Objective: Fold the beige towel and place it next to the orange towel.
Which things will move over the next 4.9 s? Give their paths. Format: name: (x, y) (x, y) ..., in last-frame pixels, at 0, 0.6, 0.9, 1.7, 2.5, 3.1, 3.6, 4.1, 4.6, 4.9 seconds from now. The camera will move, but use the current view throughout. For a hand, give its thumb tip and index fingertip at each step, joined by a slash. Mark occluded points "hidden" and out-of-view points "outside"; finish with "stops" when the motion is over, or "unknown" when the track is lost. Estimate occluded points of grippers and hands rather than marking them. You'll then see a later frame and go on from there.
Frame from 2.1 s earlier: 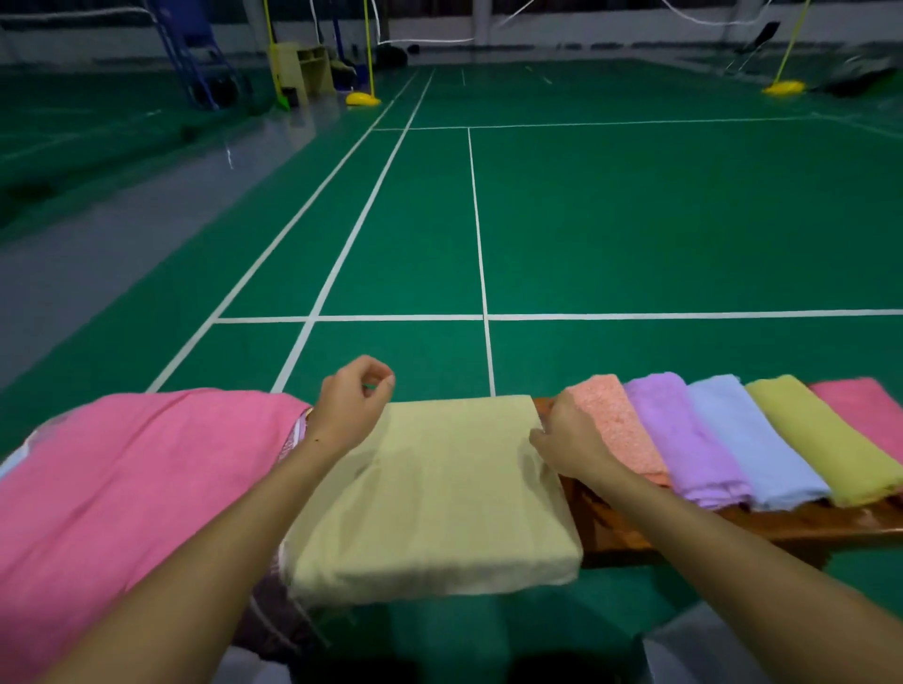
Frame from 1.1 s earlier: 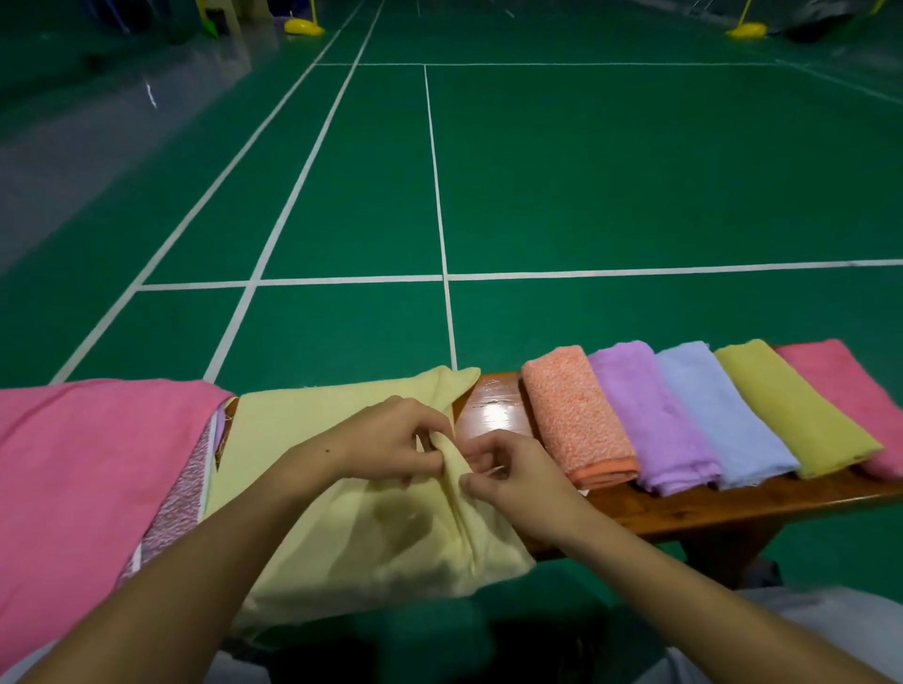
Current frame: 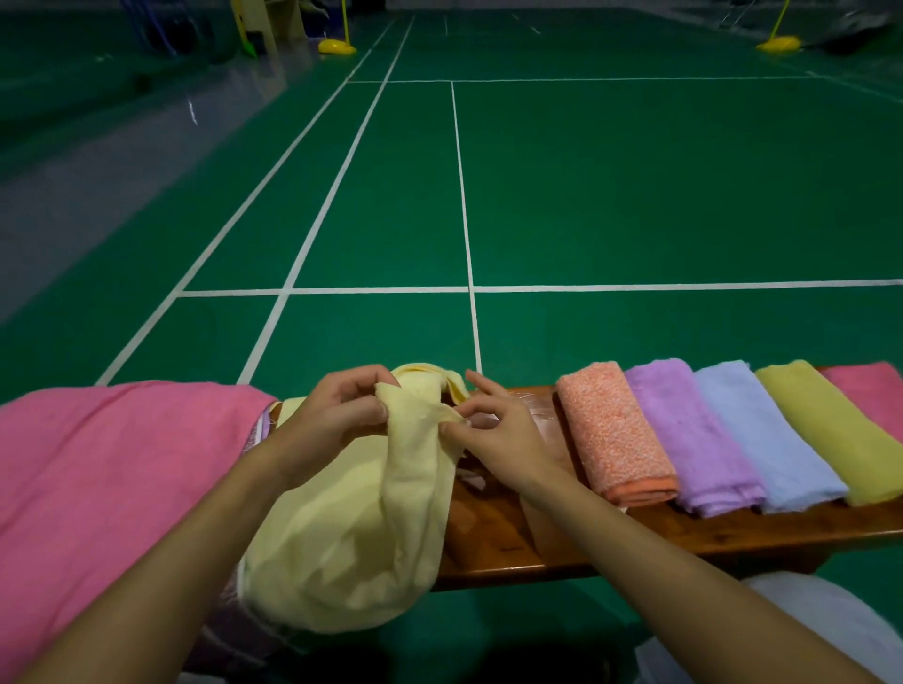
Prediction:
beige towel: (367, 508) (358, 491) (365, 460) (474, 362) (451, 483) (454, 498) (447, 476) (447, 472) (444, 448) (453, 469)
left hand: (391, 417)/(400, 408) (375, 415)/(356, 413) (386, 353)/(355, 352) (388, 224)/(382, 227) (391, 339)/(379, 334) (397, 459)/(397, 446) (406, 522)/(401, 486) (404, 552)/(404, 516) (400, 495)/(400, 488) (388, 515)/(402, 493)
right hand: (444, 430)/(446, 427) (461, 403)/(454, 393) (487, 361)/(486, 344) (564, 221)/(559, 236) (483, 337)/(493, 329) (501, 490)/(498, 484) (487, 520)/(481, 487) (494, 531)/(490, 497) (490, 481)/(494, 474) (494, 492)/(500, 493)

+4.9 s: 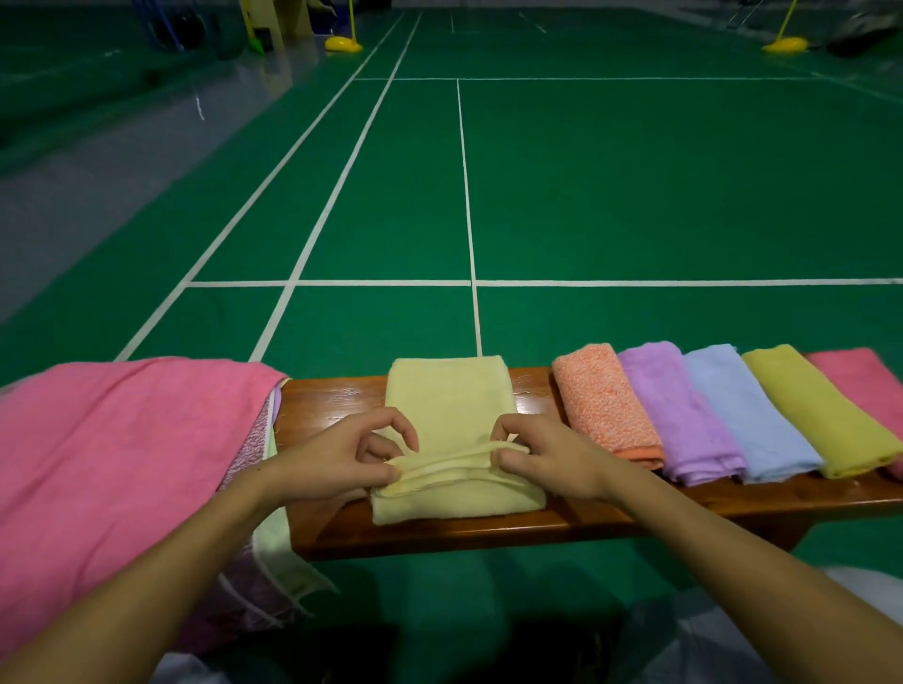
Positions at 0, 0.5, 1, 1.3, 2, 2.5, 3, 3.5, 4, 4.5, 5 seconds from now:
beige towel: (454, 440) (456, 449) (457, 438) (457, 435) (453, 434) (459, 427) (450, 413) (444, 418) (442, 434) (434, 436) (440, 458)
left hand: (394, 476)/(407, 457) (409, 429)/(411, 412) (407, 375)/(405, 386) (414, 378)/(403, 375) (441, 428)/(432, 379) (420, 465)/(419, 440) (397, 467)/(404, 438) (385, 417)/(385, 413) (386, 408)/(380, 414) (430, 434)/(432, 393) (395, 409)/(383, 402)
right hand: (493, 454)/(498, 457) (490, 420)/(491, 425) (505, 376)/(514, 412) (510, 378)/(519, 401) (463, 434)/(477, 382) (496, 460)/(495, 424) (503, 453)/(494, 422) (498, 417)/(512, 423) (487, 395)/(511, 419) (440, 443)/(435, 398) (461, 445)/(476, 430)

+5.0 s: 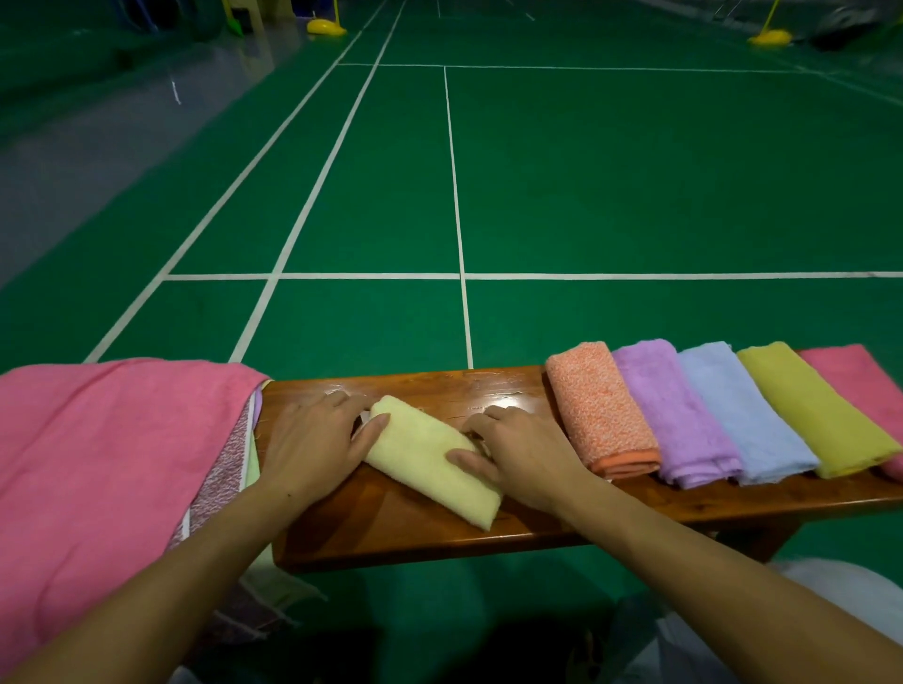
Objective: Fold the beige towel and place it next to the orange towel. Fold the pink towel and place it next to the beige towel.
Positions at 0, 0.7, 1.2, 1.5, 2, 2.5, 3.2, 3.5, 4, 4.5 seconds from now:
beige towel: (430, 460) (435, 455) (537, 390) (583, 401) (572, 391) (609, 395) stops
pink towel: (110, 475) (110, 475) (110, 475) (110, 475) (110, 475) (110, 475) (42, 535) (30, 541) (328, 489) (393, 489)
left hand: (383, 413)/(371, 405) (424, 410)/(400, 388) (532, 338)/(509, 315) (601, 368)/(592, 324) (533, 378)/(529, 364) (274, 417)/(271, 418) (66, 458)/(46, 465) (77, 429)/(61, 437) (344, 429)/(345, 406) (339, 429)/(319, 402)
right hand: (452, 450)/(468, 434) (439, 489)/(454, 388) (578, 410)/(573, 368) (628, 409)/(624, 388) (597, 381)/(600, 372) (348, 421)/(352, 416) (173, 462)/(210, 484) (223, 430)/(227, 438) (459, 358)/(472, 373) (499, 414)/(506, 397)

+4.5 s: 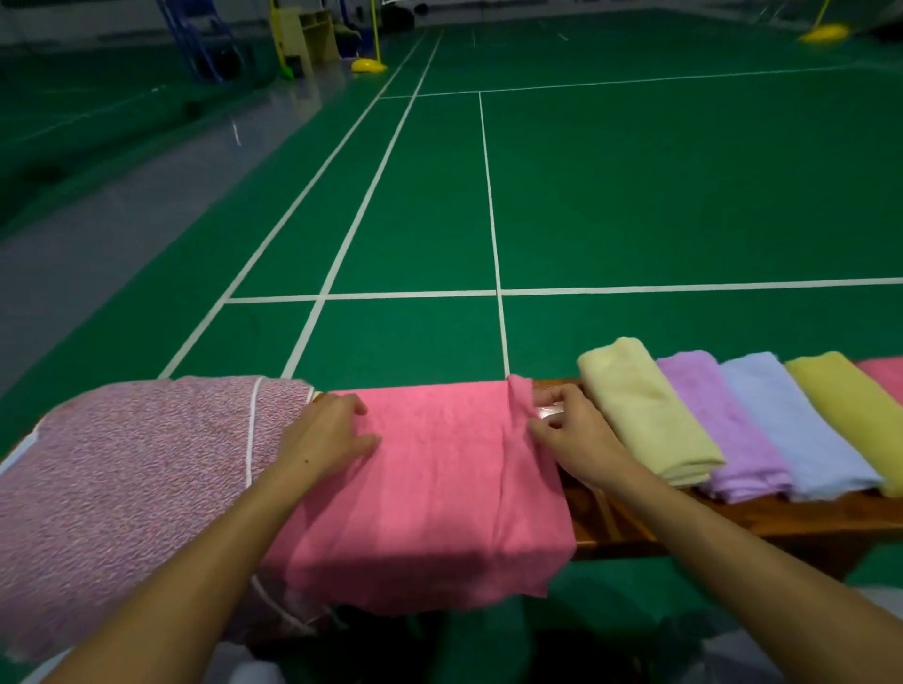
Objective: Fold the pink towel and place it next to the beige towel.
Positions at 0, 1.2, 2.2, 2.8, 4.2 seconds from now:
pink towel: (430, 494) (414, 464) (418, 542) (426, 488) (405, 497)
left hand: (380, 438)/(363, 412) (267, 296)/(250, 269) (240, 280)/(234, 326) (346, 349)/(335, 351) (437, 437)/(434, 436)
right hand: (533, 424)/(539, 408) (560, 304)/(562, 261) (573, 270)/(587, 302) (509, 340)/(517, 340) (486, 514)/(502, 502)

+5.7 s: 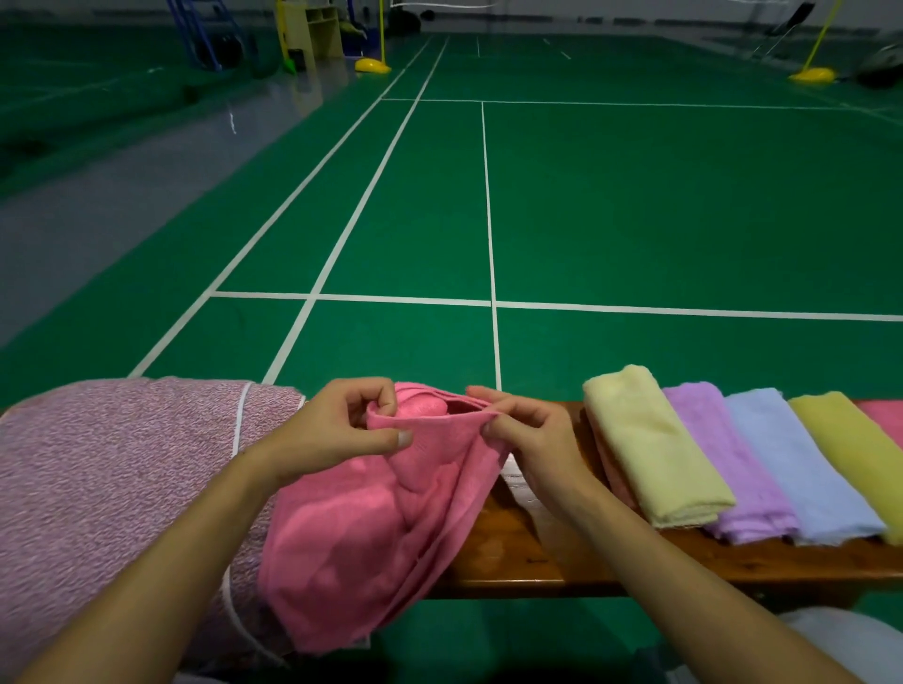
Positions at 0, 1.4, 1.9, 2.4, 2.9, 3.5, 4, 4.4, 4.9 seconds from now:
pink towel: (381, 508) (483, 353) (470, 478) (468, 510) (468, 507) (456, 482) (460, 478) (462, 460) (473, 491)
left hand: (410, 443)/(376, 431) (425, 250)/(407, 241) (425, 354)/(404, 353) (425, 368)/(417, 355) (425, 536)/(431, 504) (416, 552)/(405, 515) (422, 572)/(414, 540) (415, 511)/(405, 506) (420, 486)/(408, 486)
right hand: (486, 436)/(478, 430) (561, 236)/(567, 251) (499, 349)/(510, 359) (503, 352)/(498, 346) (506, 515)/(506, 512) (494, 562)/(487, 521) (507, 549)/(514, 526) (509, 526)/(519, 512) (509, 494)/(537, 505)

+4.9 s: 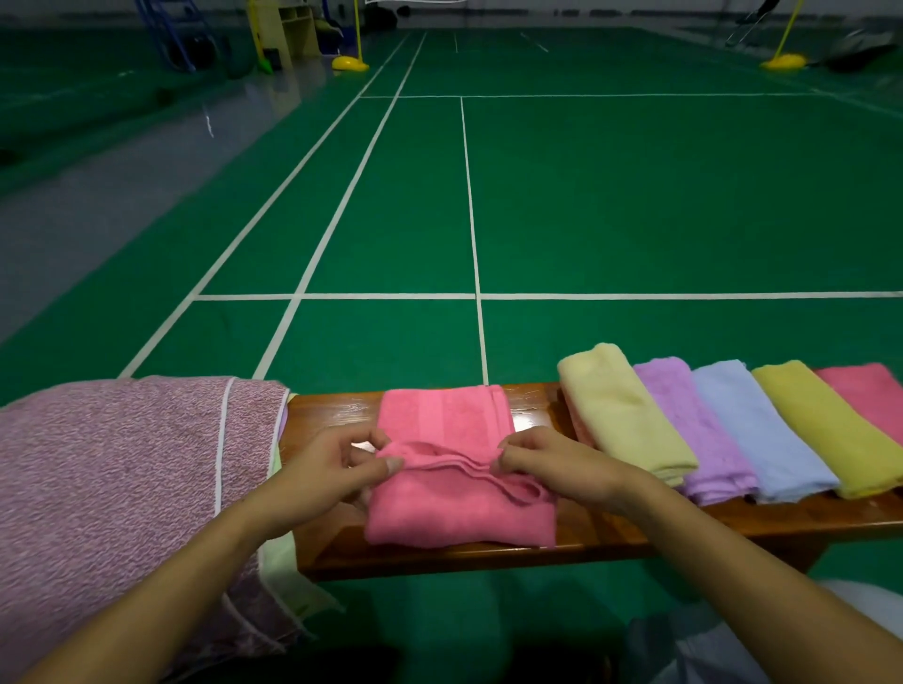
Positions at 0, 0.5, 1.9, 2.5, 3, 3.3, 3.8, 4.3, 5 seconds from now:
pink towel: (454, 470) (455, 456) (437, 446) (443, 442) (441, 428) (442, 440) (443, 460) (435, 463) (439, 493)
left hand: (400, 464)/(390, 466) (407, 407)/(395, 409) (421, 445)/(400, 385) (393, 510)/(400, 459) (384, 464)/(386, 451) (377, 434)/(374, 449) (383, 428)/(367, 444) (427, 453)/(430, 415) (394, 434)/(365, 449)
right hand: (485, 467)/(511, 475) (484, 442)/(486, 405) (452, 446)/(471, 386) (495, 504)/(481, 454) (492, 467)/(484, 437) (495, 436)/(503, 441) (492, 422)/(509, 439) (432, 481)/(436, 423) (466, 463)/(495, 469)

